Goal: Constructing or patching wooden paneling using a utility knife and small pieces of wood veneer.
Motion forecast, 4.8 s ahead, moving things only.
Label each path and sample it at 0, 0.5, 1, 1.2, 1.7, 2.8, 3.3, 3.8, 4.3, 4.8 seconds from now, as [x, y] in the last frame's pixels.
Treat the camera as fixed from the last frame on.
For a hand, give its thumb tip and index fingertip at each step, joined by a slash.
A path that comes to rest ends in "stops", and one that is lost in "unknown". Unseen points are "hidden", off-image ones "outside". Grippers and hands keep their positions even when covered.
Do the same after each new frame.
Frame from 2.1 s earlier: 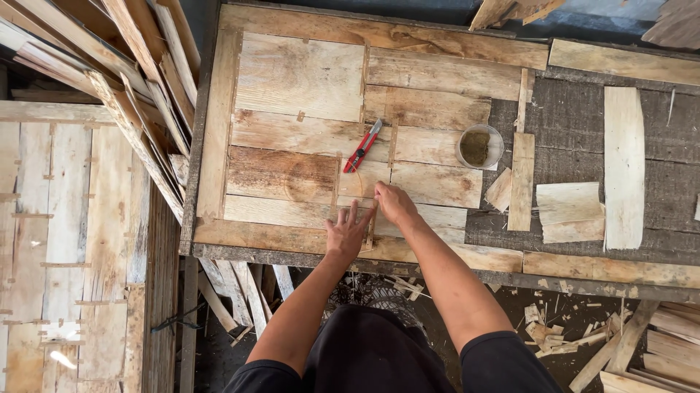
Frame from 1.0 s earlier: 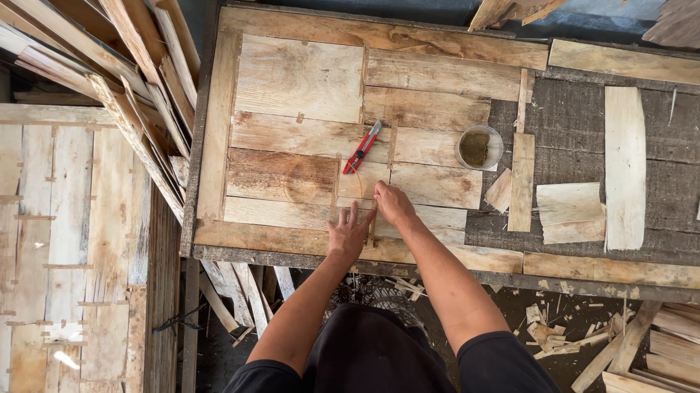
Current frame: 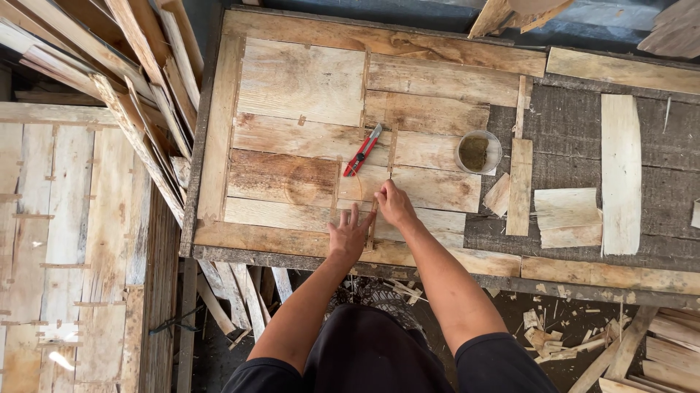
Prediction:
right hand: [375, 193]/[384, 191] [385, 199]/[392, 198] [371, 203]/[390, 210] [371, 204]/[390, 212] [372, 209]/[392, 211] [374, 224]/[388, 212] [371, 238]/[384, 222] [377, 231]/[388, 219] [369, 219]/[389, 218] [376, 220]/[389, 215]

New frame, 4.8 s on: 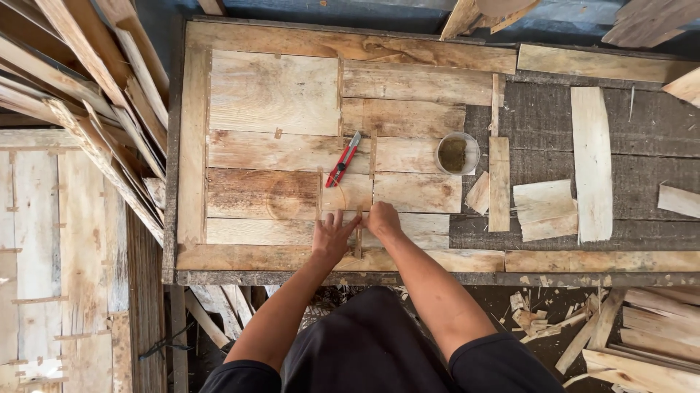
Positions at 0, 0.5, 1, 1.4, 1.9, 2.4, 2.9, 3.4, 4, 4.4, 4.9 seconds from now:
left hand: [347, 250]/[358, 214] [345, 246]/[359, 213] [344, 243]/[359, 213] [349, 249]/[360, 212] [350, 249]/[362, 213] [345, 248]/[357, 214] [344, 247]/[352, 218] [345, 249]/[349, 221] [344, 248]/[347, 226] [351, 248]/[346, 233] [359, 246]/[347, 235]
right hand: [359, 226]/[372, 220] [361, 223]/[371, 225] [353, 211]/[374, 222] [358, 203]/[366, 217] [362, 221]/[370, 224] [353, 267]/[355, 262] [353, 280]/[351, 277] [362, 240]/[369, 236] [363, 261]/[371, 238] stops

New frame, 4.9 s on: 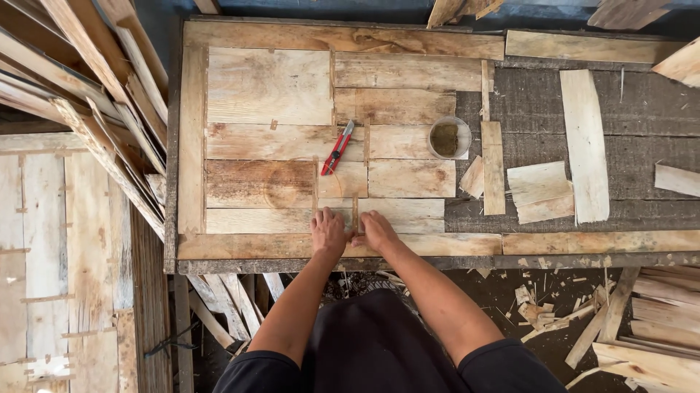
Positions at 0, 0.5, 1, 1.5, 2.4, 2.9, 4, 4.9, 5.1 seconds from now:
strip of brown paper tape: [342, 187] [338, 187] [339, 186] [339, 187] [327, 193] [315, 206] [391, 194] [440, 146] [439, 146]
left hand: [352, 234]/[340, 224] [353, 235]/[337, 223] [353, 238]/[340, 224] [353, 239]/[339, 224] [340, 219]/[339, 204] [350, 228]/[346, 224] [428, 191]/[431, 171] [436, 152]/[427, 165] [437, 152]/[426, 166]
right hand: [352, 247]/[366, 229] [349, 209]/[367, 220] [350, 195]/[361, 220] [353, 207]/[360, 222] [345, 210]/[344, 211] [363, 227]/[366, 222] [430, 182]/[426, 181] [436, 146]/[464, 135] [435, 147]/[463, 138]

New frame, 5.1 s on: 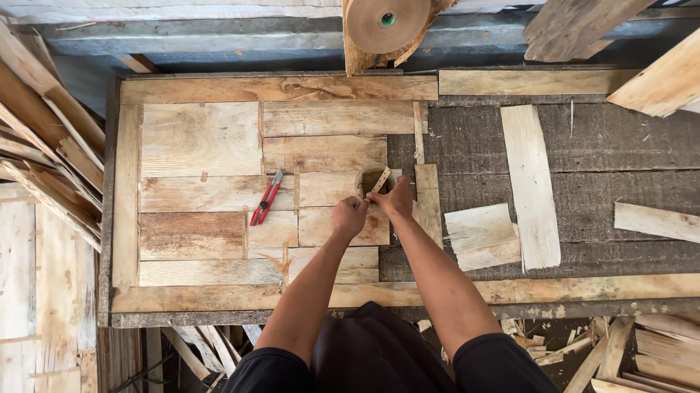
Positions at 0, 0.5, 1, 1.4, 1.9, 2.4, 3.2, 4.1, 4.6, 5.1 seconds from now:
strip of brown paper tape: [367, 194] [320, 241] [312, 249] [308, 259] [339, 263] [306, 300] [294, 307] stops
left hand: [367, 200]/[358, 213] [362, 218]/[355, 232] [352, 231]/[350, 244] [349, 236]/[346, 249] [339, 290]/[350, 293] [305, 334]/[304, 335] [287, 274]/[293, 250] stops
right hand: [366, 194]/[398, 182] [372, 190]/[399, 182] [400, 173]/[409, 173] [377, 198]/[382, 200] [342, 229]/[346, 228] [305, 259]/[310, 258] [300, 262]/[301, 258] [292, 245]/[295, 242] [292, 246]/[296, 243] [293, 243]/[303, 234]

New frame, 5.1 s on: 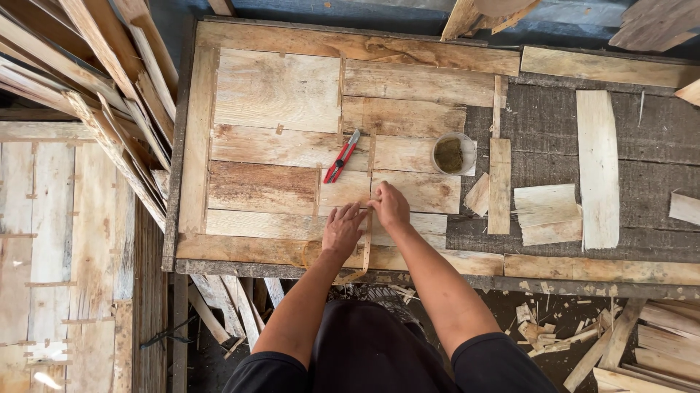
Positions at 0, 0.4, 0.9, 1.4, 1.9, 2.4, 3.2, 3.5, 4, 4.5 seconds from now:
strip of brown paper tape: [365, 265] [366, 265] [367, 266] [370, 260] [370, 247] [376, 249] [381, 241] [396, 252] [368, 238] [356, 232]
left hand: [363, 234]/[366, 212] [363, 233]/[365, 212] [363, 234]/[363, 212] [378, 244]/[366, 233] [373, 268]/[367, 266] [377, 249]/[375, 260] [388, 255]/[383, 260] [408, 275]/[400, 276] [363, 255]/[359, 256] [356, 251]/[350, 255]
right hand: [368, 202]/[380, 194] [367, 201]/[379, 199] [369, 218]/[380, 201] [374, 212]/[382, 201] [374, 212]/[381, 202] [371, 214]/[382, 203] [369, 219]/[382, 201] [370, 221]/[382, 200] [369, 219]/[381, 203] [364, 206]/[382, 203]

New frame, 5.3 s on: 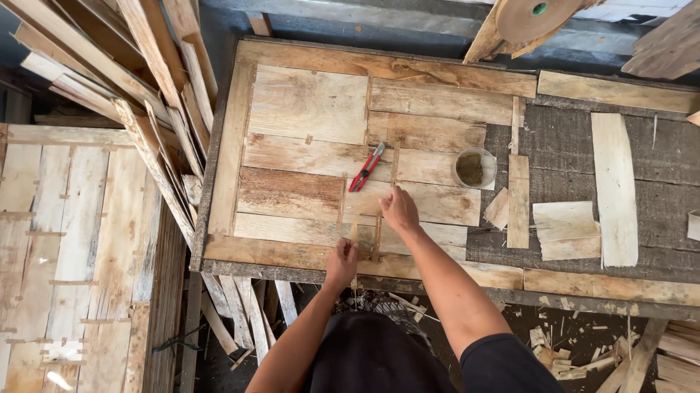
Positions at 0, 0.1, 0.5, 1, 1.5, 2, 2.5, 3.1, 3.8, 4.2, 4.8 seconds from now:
red utility knife: [367, 167] [367, 167] [366, 171] [408, 198] [428, 214] [429, 207] [433, 189] [434, 198] [429, 198] [433, 199] [423, 209]
strip of brown paper tape: [354, 236] [349, 233] [348, 236] [356, 233] [404, 224] [435, 216] [442, 203] [469, 177] [462, 184] [459, 197] [407, 211]
left hand: [356, 244]/[353, 249] [351, 241]/[348, 247] [350, 245]/[346, 248] [357, 244]/[353, 247] [402, 233]/[402, 231] [434, 222]/[430, 224] [461, 189]/[454, 197] [475, 177]/[468, 188] [464, 188]/[456, 196] [463, 199]/[455, 206] [410, 213]/[411, 218]
right hand: [380, 199]/[391, 199] [368, 193]/[376, 182] [351, 192]/[359, 185] [399, 216]/[404, 208] [433, 203]/[421, 208] [455, 197]/[456, 196] [487, 169]/[502, 160] [501, 156]/[494, 158] [466, 175]/[497, 163] [467, 172]/[495, 163] [435, 183]/[432, 186]

